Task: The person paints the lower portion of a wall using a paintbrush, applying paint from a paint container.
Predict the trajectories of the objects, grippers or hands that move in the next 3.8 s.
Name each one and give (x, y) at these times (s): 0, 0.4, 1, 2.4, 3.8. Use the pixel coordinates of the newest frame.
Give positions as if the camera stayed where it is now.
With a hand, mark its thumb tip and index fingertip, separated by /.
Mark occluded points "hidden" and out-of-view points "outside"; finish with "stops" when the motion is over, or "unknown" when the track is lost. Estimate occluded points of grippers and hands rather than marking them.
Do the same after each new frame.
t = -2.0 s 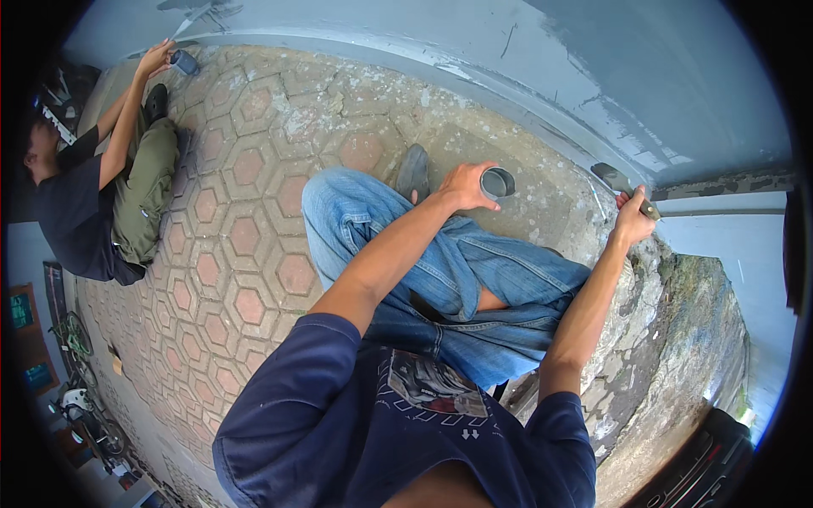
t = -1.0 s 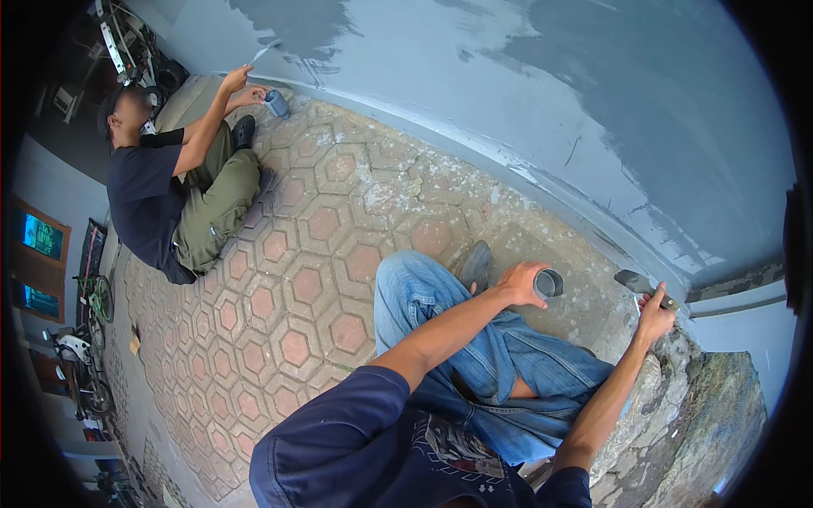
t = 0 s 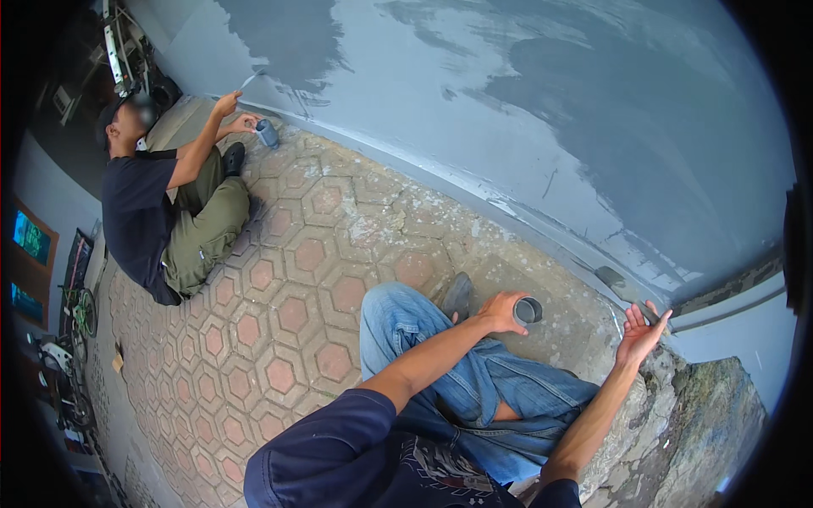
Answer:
paintbrush with gray-stained handle: (633, 296) (624, 302) (650, 271) (649, 279) (677, 292)
right hand: (671, 314)/(648, 299) (637, 301)/(624, 300) (630, 289)/(645, 287) (634, 308)/(645, 296) (659, 311)/(668, 308)

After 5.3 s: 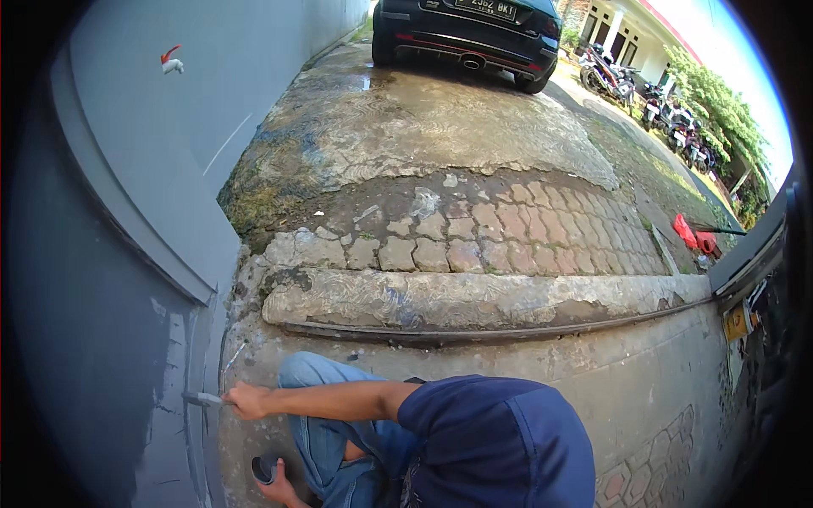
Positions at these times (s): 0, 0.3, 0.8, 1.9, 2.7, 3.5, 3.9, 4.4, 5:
paintbrush with gray-stained handle: (211, 400) (218, 413) (227, 447) (238, 430) (252, 464) (254, 463) (255, 467) (260, 465) (253, 456)
small cup of gray paint: (264, 470) (262, 470) (260, 469) (269, 460) (266, 451) (269, 457) (270, 469) (269, 468) (270, 460)
right hand: (238, 404)/(229, 400) (241, 423)/(239, 419) (246, 446)/(245, 444) (255, 416)/(246, 409) (249, 458)/(240, 453) (250, 471)/(256, 456) (258, 472)/(261, 458) (259, 469)/(262, 456) (247, 458)/(254, 448)

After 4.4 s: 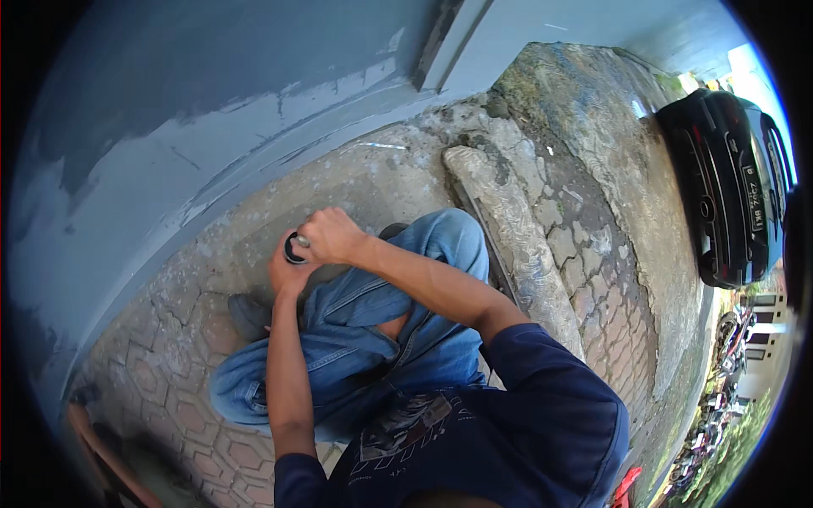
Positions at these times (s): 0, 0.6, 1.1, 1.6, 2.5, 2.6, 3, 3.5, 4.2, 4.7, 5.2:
paintbrush with gray-stained handle: (301, 243) (309, 231) (309, 229) (313, 230) (312, 234) (311, 233) (308, 235) (308, 235) (305, 233) (298, 231) (290, 234)
small cup of gray paint: (295, 249) (305, 245) (308, 244) (311, 241) (311, 241) stops
right hand: (297, 245)/(313, 238) (302, 227)/(317, 225) (301, 228)/(320, 221) (306, 224)/(319, 221) (307, 221)/(319, 216) (306, 222)/(318, 215) (303, 225)/(316, 217) (302, 226)/(315, 218) (299, 225)/(313, 215) (295, 220)/(309, 212) (285, 221)/(303, 216)

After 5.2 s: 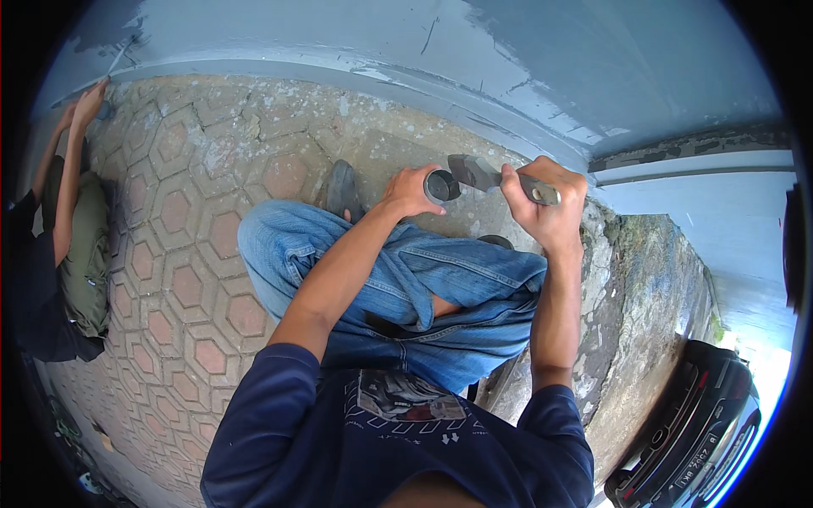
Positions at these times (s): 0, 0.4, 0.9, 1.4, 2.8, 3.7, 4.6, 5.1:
paintbrush with gray-stained handle: (497, 179) (503, 179) (509, 175) (519, 173) (521, 180) (489, 199) (479, 183) (462, 186)
right hand: (507, 169)/(517, 180) (514, 167)/(526, 180) (522, 164)/(535, 176) (533, 161)/(544, 174) (535, 170)/(551, 188) (498, 191)/(512, 199) (485, 172)/(497, 179) (462, 177)/(474, 180)

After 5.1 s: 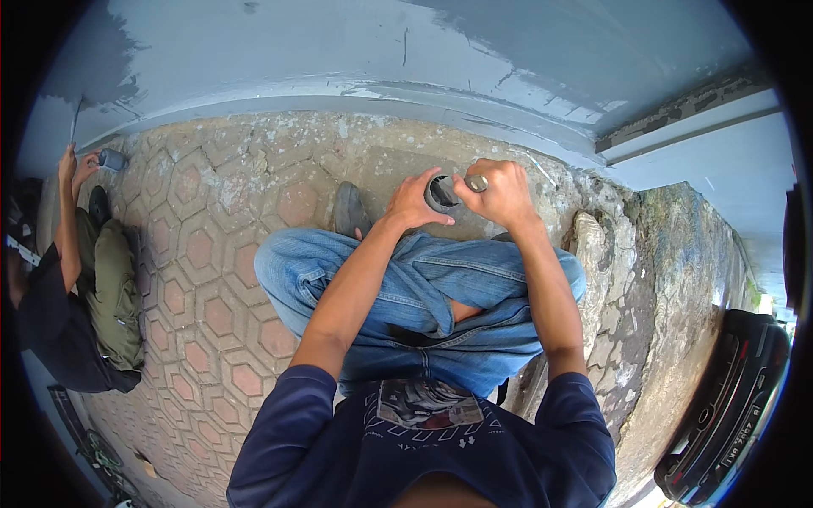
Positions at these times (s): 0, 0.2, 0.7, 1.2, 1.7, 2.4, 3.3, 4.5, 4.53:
left hand: (449, 224)/(437, 169) (441, 223)/(427, 159) (387, 114)/(311, 98) (350, 58)/(261, 36) (350, 54)/(261, 48) (333, 42)/(297, 73) (335, 62)/(275, 65) (331, 87)/(232, 39) (337, 91)/(235, 39)

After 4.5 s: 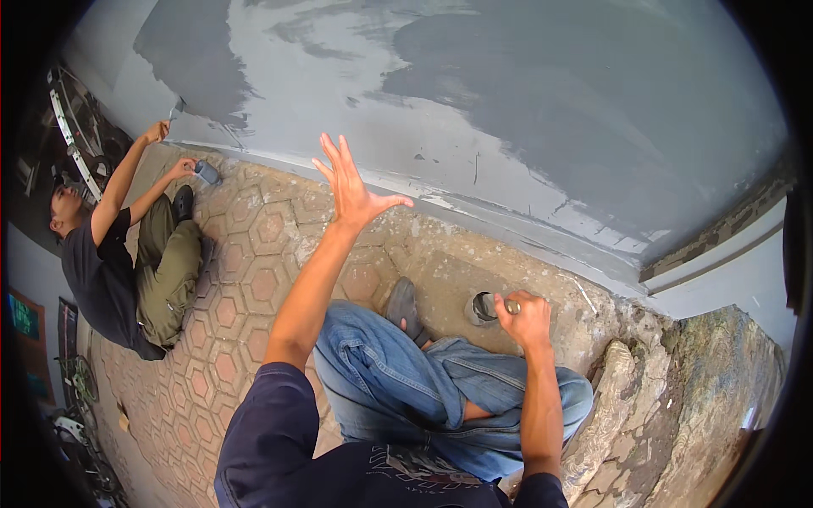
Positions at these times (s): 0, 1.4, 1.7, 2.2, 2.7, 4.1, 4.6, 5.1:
left hand: (412, 201)/(336, 135) (395, 130)/(337, 123) (394, 136)/(337, 123) (385, 143)/(321, 122) (411, 203)/(365, 131) (474, 312)/(457, 308) (478, 308)/(460, 309) (476, 306)/(460, 307)
right hand: (497, 297)/(507, 302) (493, 298)/(501, 303) (494, 296)/(502, 303) (493, 300)/(501, 306) (496, 298)/(503, 301) (516, 298)/(518, 302) (511, 300)/(514, 304) (506, 304)/(512, 306)

